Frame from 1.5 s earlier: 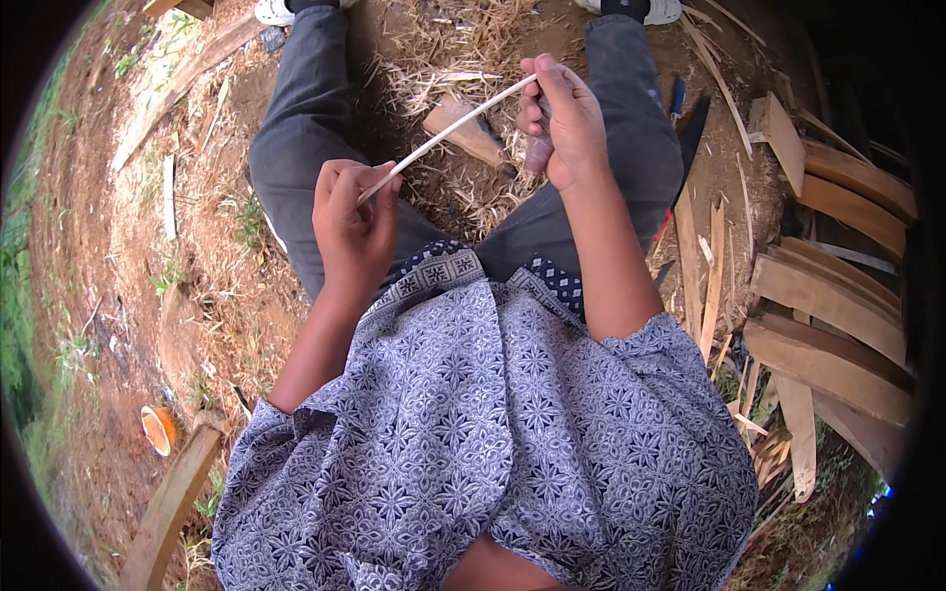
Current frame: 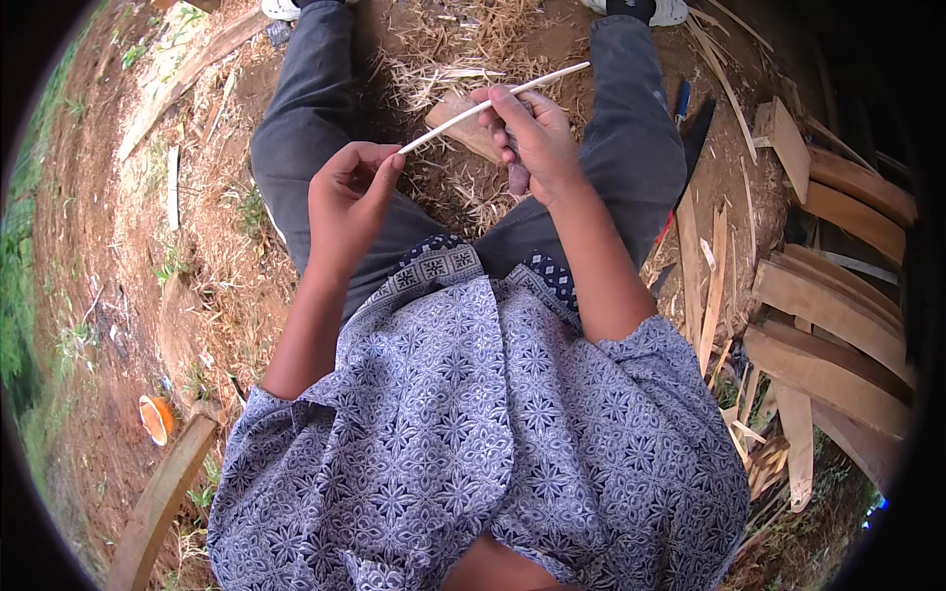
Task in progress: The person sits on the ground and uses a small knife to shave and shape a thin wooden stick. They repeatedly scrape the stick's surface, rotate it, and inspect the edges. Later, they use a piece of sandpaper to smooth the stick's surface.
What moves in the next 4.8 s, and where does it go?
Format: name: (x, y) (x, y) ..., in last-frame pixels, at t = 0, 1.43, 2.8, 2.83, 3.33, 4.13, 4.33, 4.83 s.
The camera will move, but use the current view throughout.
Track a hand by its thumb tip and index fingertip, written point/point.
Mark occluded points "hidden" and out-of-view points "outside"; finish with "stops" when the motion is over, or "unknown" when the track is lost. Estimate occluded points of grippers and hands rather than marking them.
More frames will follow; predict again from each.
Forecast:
thin wooden stick: (480, 108) (430, 142) (415, 104) (414, 104) (418, 108) (418, 105) (415, 111) (430, 113)
small knife with brown handle: (514, 160) hidden hidden hidden hidden hidden (448, 149) (428, 149)
left hand: (399, 159)/(399, 155) (406, 180)/(406, 173) (388, 112)/(382, 106) (389, 112)/(383, 106) (403, 118)/(397, 111) (408, 112)/(394, 111) (405, 116)/(386, 103) (395, 123)/(392, 116)
right hand: (496, 90)/(474, 101) (507, 114)/(506, 112) (461, 145)/(450, 120) (455, 144)/(443, 115) (453, 142)/(433, 103) (456, 148)/(440, 113) (445, 147)/(432, 110) (432, 140)/(420, 102)

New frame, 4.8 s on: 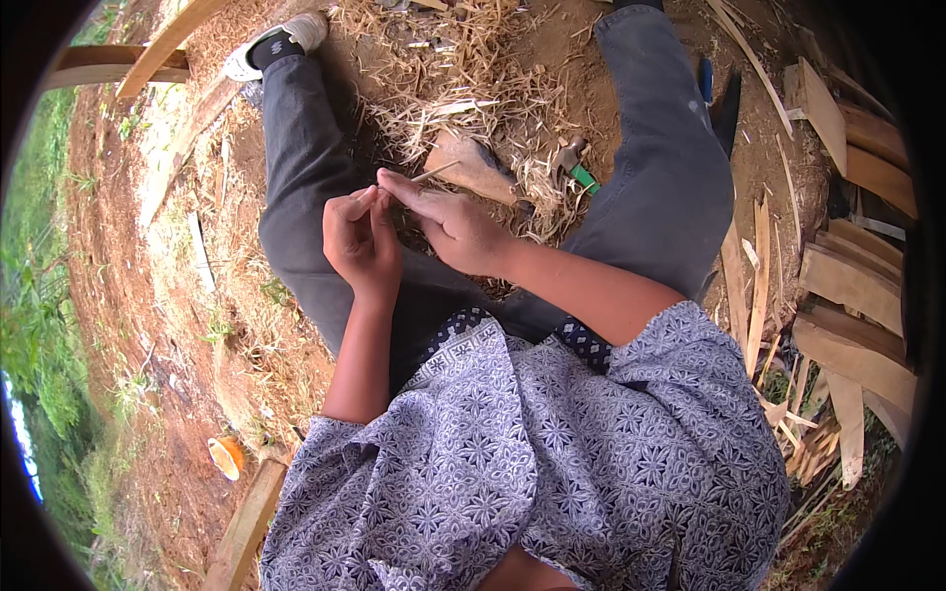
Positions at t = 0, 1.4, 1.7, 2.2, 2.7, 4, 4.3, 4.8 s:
thin wooden stick: (418, 179) (398, 180) (403, 183) (406, 179) (412, 180) (396, 188) (395, 190) (393, 179)
small knife with brown handle: (426, 216) hidden hidden (463, 171) hidden (433, 199) (445, 189) (431, 189)
left hand: (383, 198)/(377, 194) (369, 188)/(361, 197) (378, 184)/(370, 194) (376, 187)/(371, 177) (391, 186)/(392, 180) (379, 200)/(368, 209) (375, 198)/(366, 209) (377, 180)/(369, 193)
right hand: (428, 204)/(405, 166) (442, 186)/(421, 152) (445, 187)/(426, 153) (453, 175)/(443, 145) (444, 183)/(425, 153) (437, 198)/(407, 169) (438, 195)/(413, 165) (429, 190)/(408, 155)

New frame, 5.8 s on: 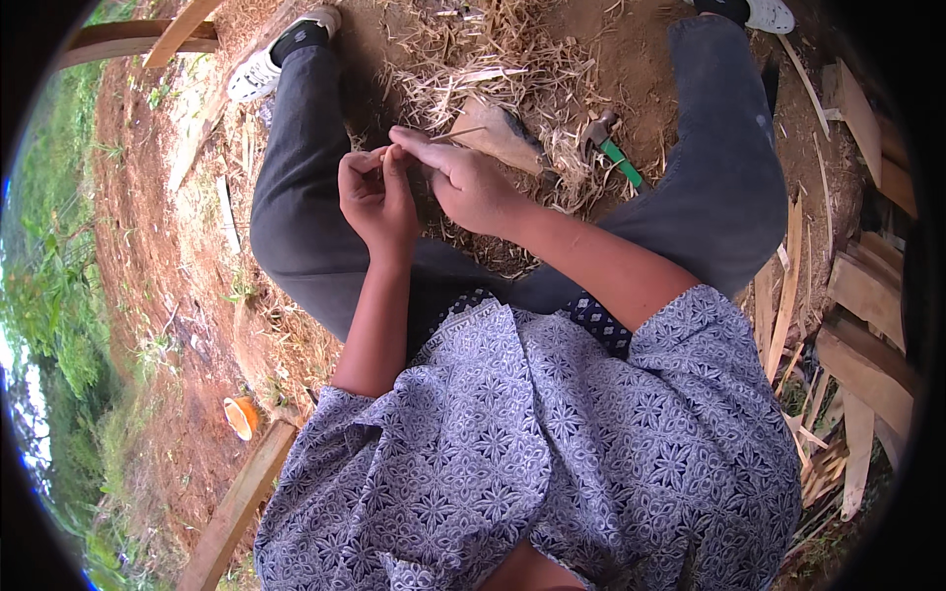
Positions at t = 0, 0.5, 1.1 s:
thin wooden stick: (432, 140) (415, 149) (422, 151)
small knife with brown handle: (433, 170) (449, 166) (454, 164)
right hand: (444, 158)/(417, 126) (451, 161)/(431, 133) (454, 157)/(440, 134)

